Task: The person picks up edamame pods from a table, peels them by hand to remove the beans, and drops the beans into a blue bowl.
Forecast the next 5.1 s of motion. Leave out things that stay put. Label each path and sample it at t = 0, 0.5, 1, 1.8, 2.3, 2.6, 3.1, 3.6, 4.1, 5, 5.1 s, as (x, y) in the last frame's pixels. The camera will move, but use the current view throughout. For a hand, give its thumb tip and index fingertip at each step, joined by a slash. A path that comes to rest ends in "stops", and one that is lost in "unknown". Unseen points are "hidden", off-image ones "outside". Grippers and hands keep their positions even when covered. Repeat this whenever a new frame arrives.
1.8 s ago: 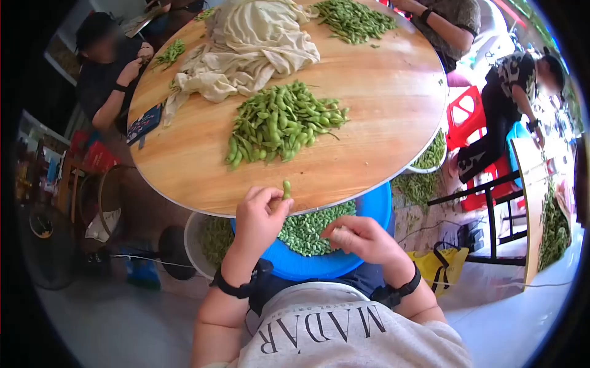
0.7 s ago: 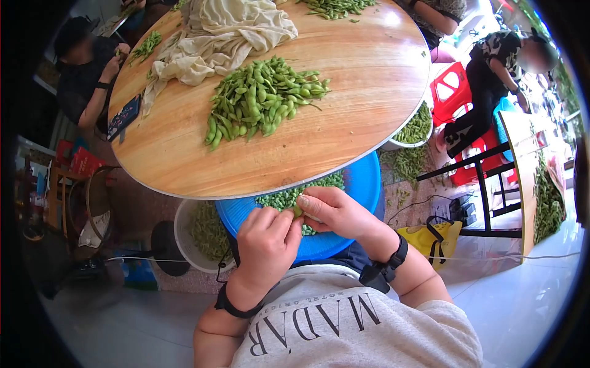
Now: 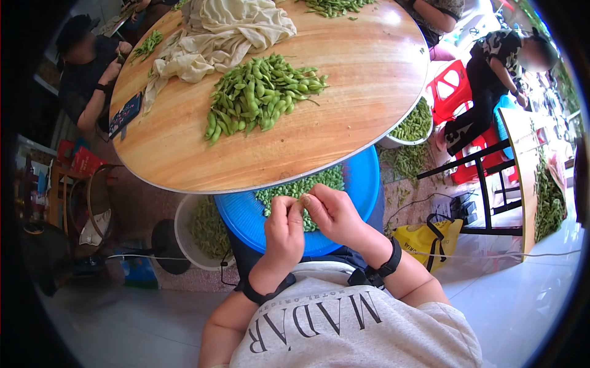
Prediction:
green edamame pod: (302, 201) (302, 206) (297, 209) (299, 213) (294, 209) (294, 208) (288, 201) (291, 201) (292, 204) hidden hidden
left hand: (300, 205)/(297, 205) (294, 203)/(298, 212) (291, 201)/(296, 207) (299, 221)/(304, 220) (290, 210)/(288, 203) (291, 212)/(290, 203) (286, 207)/(282, 201) (290, 213)/(289, 209) (281, 209)/(285, 210) (217, 144)/(210, 138) (221, 140)/(213, 136)
right hand: (304, 199)/(315, 209) (305, 216)/(314, 216) (305, 217)/(314, 215) (304, 218)/(301, 211) (299, 214)/(302, 206) (296, 217)/(302, 207) (309, 199)/(315, 200) (298, 206)/(297, 212) (301, 214)/(304, 214) (290, 220)/(294, 212) (296, 216)/(298, 210)

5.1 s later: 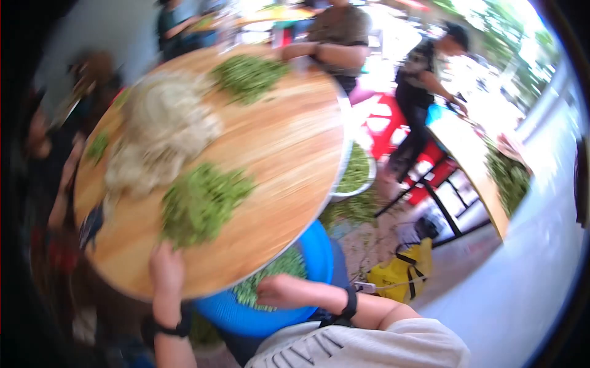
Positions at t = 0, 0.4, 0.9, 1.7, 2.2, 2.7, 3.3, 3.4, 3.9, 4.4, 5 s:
green edamame pod: hidden (149, 254) (231, 281) (281, 292) (254, 293) (241, 294) (245, 293) (248, 294) (258, 316) (254, 309) (258, 322)
left hand: (181, 251)/(174, 249) (147, 258)/(146, 252) (226, 288)/(226, 280) (277, 294)/(274, 286) (258, 300)/(251, 296) (242, 299)/(236, 296) (232, 290)/(239, 290) (230, 287)/(240, 289) (251, 306)/(259, 313) (251, 312)/(251, 314) (255, 315)/(258, 318)
right hand: (261, 303)/(262, 297) (269, 293)/(272, 286) (240, 278)/(239, 271) (302, 281)/(293, 287) (259, 281)/(262, 298) (239, 290)/(241, 296) (257, 301)/(262, 301) (262, 306)/(268, 305) (265, 316)/(264, 308) (273, 303)/(271, 292) (264, 327)/(259, 314)

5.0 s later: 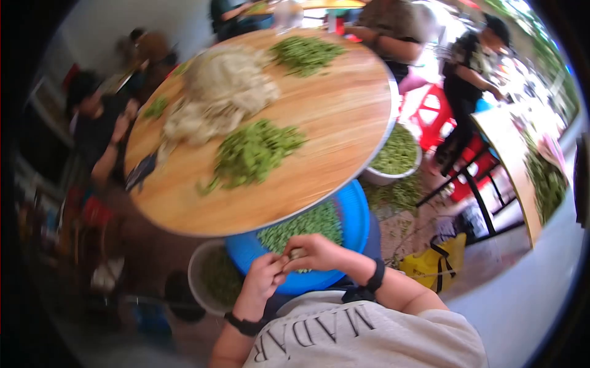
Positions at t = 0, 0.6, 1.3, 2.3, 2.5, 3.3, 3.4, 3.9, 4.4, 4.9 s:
green edamame pod: (201, 189) (201, 189) (262, 236) (291, 241) (293, 240) (296, 247) (297, 248) (291, 251) (286, 246) (283, 252)
left hand: (284, 257)/(285, 261) (191, 202)/(187, 197) (263, 243)/(255, 235) (285, 244)/(287, 242) (283, 241)/(289, 241) (288, 242)/(294, 247) (290, 244)/(295, 247) (290, 246)/(292, 249) (289, 245)/(285, 239) (286, 253)/(281, 248)
right hand: (289, 269)/(287, 256) (294, 252)/(296, 243) (272, 217)/(269, 238) (293, 235)/(297, 247) (294, 237)/(298, 247) (302, 251)/(304, 249) (301, 250)/(304, 247) (294, 242)/(297, 242) (293, 247)/(298, 244) (296, 249)/(295, 243)

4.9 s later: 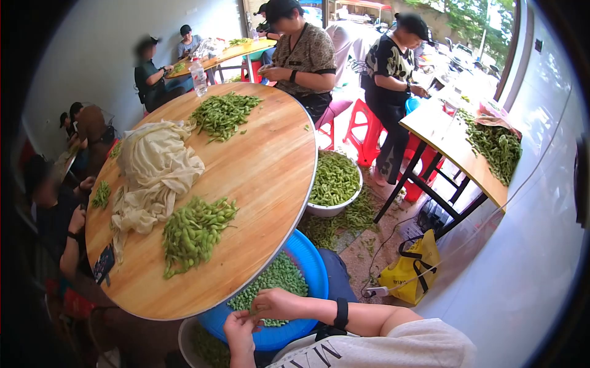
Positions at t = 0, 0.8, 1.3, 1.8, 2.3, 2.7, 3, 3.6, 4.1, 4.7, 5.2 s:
green edamame pod: (170, 273) (170, 273) (158, 262) (234, 310) (242, 314) (247, 308) (247, 309) (255, 319) (257, 319) (233, 336) hidden
left hand: (253, 317)/(248, 313) (182, 335)/(182, 334) (159, 268)/(157, 268) (236, 315)/(230, 305) (244, 321)/(240, 313) (249, 308)/(253, 306) (242, 306)/(251, 310) (250, 313)/(255, 315) (247, 321)/(242, 314) (226, 340)/(228, 334) (169, 279)/(165, 272)
right hand: (260, 313)/(257, 307) (254, 313)/(258, 308) (249, 314)/(251, 312) (229, 301)/(240, 313) (241, 311)/(248, 318) (249, 305)/(258, 313) (251, 309)/(261, 310) (261, 317)/(271, 311) (265, 311)/(265, 305) (261, 314)/(255, 311) (254, 311)/(253, 309)

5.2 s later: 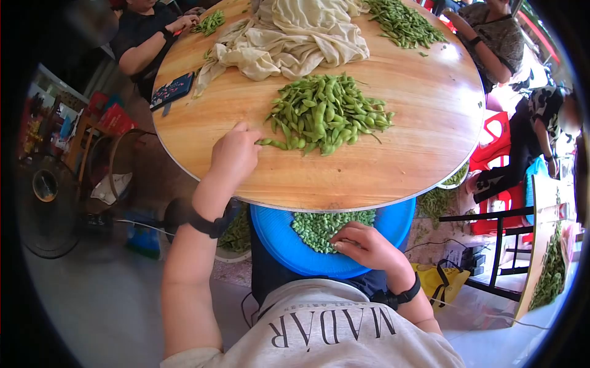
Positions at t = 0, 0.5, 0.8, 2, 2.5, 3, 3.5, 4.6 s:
green edamame pod: (265, 142) (318, 223) (324, 237) (336, 245) (331, 250) (320, 253) hidden hidden
green edamame pod: (279, 144) (279, 144) (279, 144) (279, 144) (279, 144) (279, 144) (279, 144) (324, 238)
left hand: (257, 148)/(257, 137) (311, 226)/(316, 222) (319, 244)/(320, 236) (332, 239)/(336, 242) (326, 248)/(329, 249) (318, 248)/(312, 239) (236, 237)/(225, 240) (321, 248)/(320, 241)
right hand: (338, 247)/(335, 242) (330, 217)/(321, 234) (336, 234)/(330, 250) (339, 249)/(345, 251) (339, 252)/(344, 245) (321, 260)/(328, 252) (346, 238)/(347, 227) (334, 234)/(330, 252)

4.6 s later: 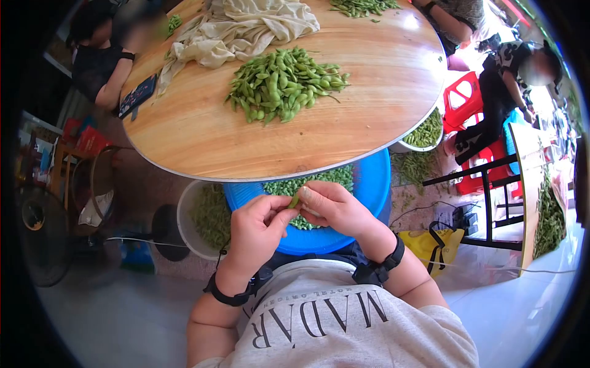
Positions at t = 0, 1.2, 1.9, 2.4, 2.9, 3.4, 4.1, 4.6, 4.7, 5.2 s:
green edamame pod: (295, 200) (299, 206) (284, 220) hidden hidden hidden hidden hidden hidden hidden
green edamame pod: hidden hidden hidden (247, 104) (289, 167) (300, 196) (310, 185) (315, 193) (309, 200) (292, 210)
left hand: (293, 210)/(291, 203) (289, 199)/(296, 205) (286, 216)/(285, 216) (240, 113)/(247, 103) (289, 179)/(287, 170) (299, 207)/(296, 196) (304, 189)/(310, 198) (305, 188)/(311, 198) (302, 193)/(309, 200) (290, 203)/(293, 211)
right hand: (301, 190)/(303, 211) (306, 207)/(309, 214) (299, 221)/(306, 211) (322, 207)/(332, 200) (301, 173)/(303, 182) (312, 177)/(306, 206) (317, 193)/(325, 198) (324, 196)/(324, 207) (325, 197)/(324, 210) (292, 214)/(295, 204)

